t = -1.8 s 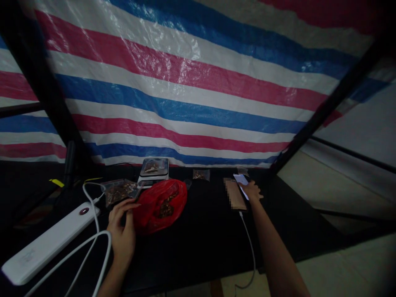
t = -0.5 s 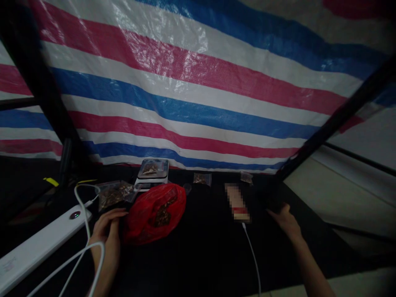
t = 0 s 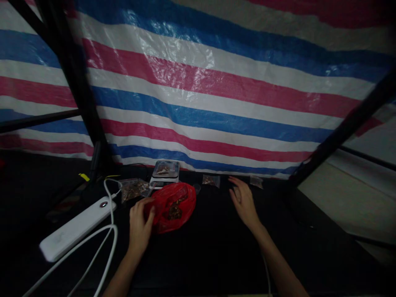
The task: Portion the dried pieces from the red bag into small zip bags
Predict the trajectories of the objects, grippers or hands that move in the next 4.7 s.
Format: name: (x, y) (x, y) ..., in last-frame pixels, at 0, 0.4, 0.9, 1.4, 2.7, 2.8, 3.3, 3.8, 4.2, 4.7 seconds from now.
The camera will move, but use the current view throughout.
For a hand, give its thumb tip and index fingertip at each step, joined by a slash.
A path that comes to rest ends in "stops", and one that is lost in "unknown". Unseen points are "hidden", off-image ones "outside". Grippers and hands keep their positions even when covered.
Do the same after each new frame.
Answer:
left hand: (154, 208)/(154, 203) (167, 203)/(169, 197) (165, 204)/(169, 198) (164, 203)/(167, 198) (164, 202)/(167, 200) (164, 202)/(167, 200) (164, 202)/(167, 201) (158, 199)/(163, 196) (164, 206)/(170, 203) (172, 215)/(178, 210)
right hand: (232, 191)/(229, 181) (178, 204)/(172, 200) (247, 190)/(245, 184) (255, 195)/(250, 189) (251, 194)/(245, 200) (249, 195)/(243, 200) (252, 193)/(247, 192) (186, 196)/(178, 191) (197, 196)/(201, 181) (187, 193)/(190, 183)

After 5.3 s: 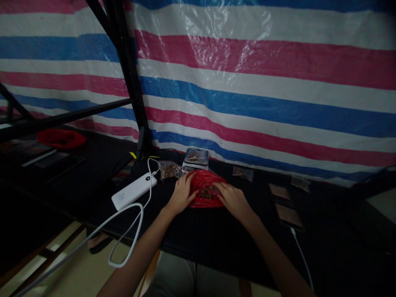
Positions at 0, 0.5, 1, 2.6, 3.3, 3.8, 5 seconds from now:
small clear plastic cup: (215, 190) (242, 177) (211, 189) (212, 154) (207, 150) (235, 176) (236, 182)
left hand: (198, 191)/(197, 174) (194, 163)/(195, 158) (203, 198)/(204, 184) (205, 159)/(204, 152) (206, 156)/(205, 150) (203, 157)/(203, 152) (203, 156)/(202, 152)
right hand: (220, 194)/(212, 184) (239, 180)/(242, 169) (219, 188)/(211, 186) (213, 158)/(211, 152) (211, 151)/(204, 147) (231, 178)/(233, 170) (311, 204)/(305, 190)

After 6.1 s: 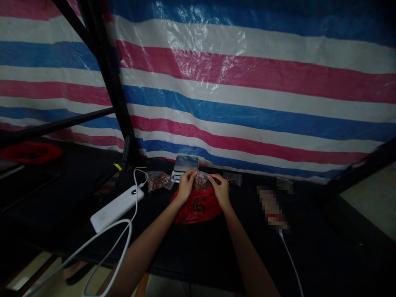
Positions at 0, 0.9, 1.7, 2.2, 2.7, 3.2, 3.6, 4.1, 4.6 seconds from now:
clear zip bag of dried pieces: (201, 180) (201, 195) (203, 195) (201, 200) (225, 174) (227, 179) stops
small clear zip bag: hidden hidden hidden hidden hidden hidden (219, 179) (203, 180) (202, 177)
left hand: (196, 172)/(198, 175) (202, 180)/(204, 183) (202, 182)/(204, 184) (202, 181)/(204, 183) (174, 175)/(174, 174) (172, 183)/(172, 183) (169, 179)/(167, 180) (192, 199)/(193, 197) (199, 183)/(200, 184)
right hand: (209, 177)/(207, 178) (205, 183)/(205, 185) (205, 183)/(204, 185) (206, 184)/(202, 185) (232, 167)/(233, 170) (235, 175)/(235, 173) (223, 178)/(219, 175) (207, 177)/(207, 178) (209, 178)/(211, 177)

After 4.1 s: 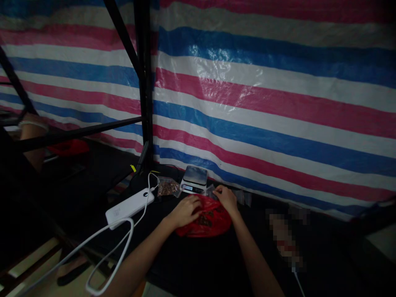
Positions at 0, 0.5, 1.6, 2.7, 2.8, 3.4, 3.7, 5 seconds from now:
red plastic bag: (205, 219) (205, 219) (205, 219) (205, 219) (205, 219) (205, 219) (205, 219) (211, 228)
small clear plastic cup: (234, 206) (234, 206) (234, 206) (234, 206) (234, 206) (234, 206) hidden (231, 222)
small clear zip bag: (212, 192) (212, 189) (204, 195) (208, 202) (207, 202) (207, 198) (209, 198) (197, 175)
left hand: (201, 210)/(202, 208) (209, 194)/(209, 196) (207, 198)/(207, 203) (211, 211)/(212, 194) (210, 211)/(210, 193) (211, 205)/(210, 192) (215, 210)/(214, 188) (212, 204)/(212, 203)
right hand: (215, 191)/(216, 191) (219, 191)/(221, 191) (210, 198)/(208, 198) (211, 199)/(210, 195) (212, 199)/(212, 193) (216, 197)/(217, 190) (218, 196)/(219, 192) (230, 223)/(231, 219)

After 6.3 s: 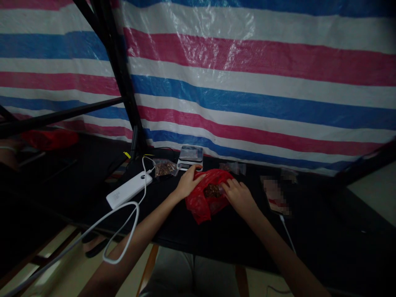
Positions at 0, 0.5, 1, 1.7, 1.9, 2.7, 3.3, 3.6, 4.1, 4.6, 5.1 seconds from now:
red plastic bag: (209, 194) (213, 201) (211, 199) (209, 201) (209, 201) (209, 201) (209, 201) (208, 196) (217, 190) (214, 195) (212, 193)
small clear plastic cup: (222, 190) (217, 192) (216, 192) (235, 182) (230, 164) (218, 156) (214, 188) (215, 190) (217, 195) (220, 196) (226, 188)
small clear zip bag: (191, 153) (191, 153) (191, 153) (196, 152) (202, 153) (208, 156) (195, 154) (191, 153) (191, 153) (191, 153) (195, 153)
left hand: (204, 175)/(203, 169) (202, 182)/(206, 184) (197, 176)/(199, 171) (199, 158)/(200, 149) (207, 161)/(209, 153) (213, 161)/(215, 154) (202, 163)/(197, 159) (208, 224)/(197, 205) (207, 194)/(206, 180) (190, 193)/(190, 175) (196, 160)/(197, 147)
right hand: (227, 190)/(222, 186) (221, 193)/(215, 189) (219, 197)/(216, 188) (233, 186)/(230, 177) (230, 168)/(228, 159) (225, 159)/(217, 152) (220, 187)/(213, 184) (215, 188)/(209, 187) (219, 198)/(213, 192) (220, 203)/(217, 191) (227, 196)/(223, 184)

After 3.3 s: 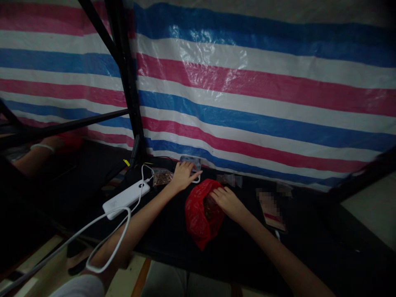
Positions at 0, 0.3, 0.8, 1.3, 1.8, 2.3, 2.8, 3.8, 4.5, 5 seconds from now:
red plastic bag: (204, 213) (204, 208) (213, 202) (210, 208) (208, 205) (208, 205) (208, 205) (208, 205) (207, 205) (213, 207)
small clear plastic cup: (210, 200) (211, 202) (213, 207) (216, 208) (222, 200) (223, 180) (217, 167) (212, 172) (209, 207) (210, 215)
small clear zip bag: (193, 165) (190, 164) (190, 164) (190, 164) (194, 164) (194, 163) (201, 167) (200, 160) (190, 164) (190, 164)
left hand: (200, 174)/(195, 170) (204, 237)/(194, 217) (204, 206)/(203, 192) (187, 204)/(188, 186) (194, 171)/(196, 158) (198, 167)/(199, 160) (202, 182)/(204, 166) (204, 164)/(204, 155) (200, 213)/(191, 188) (205, 217)/(201, 193)
right hand: (216, 199)/(210, 196) (212, 200)/(206, 198) (216, 211)/(209, 204) (216, 216)/(213, 203) (222, 209)/(219, 196) (222, 186)/(220, 177) (216, 171)/(215, 164) (215, 179)/(209, 171) (215, 205)/(209, 204) (213, 217)/(208, 212)

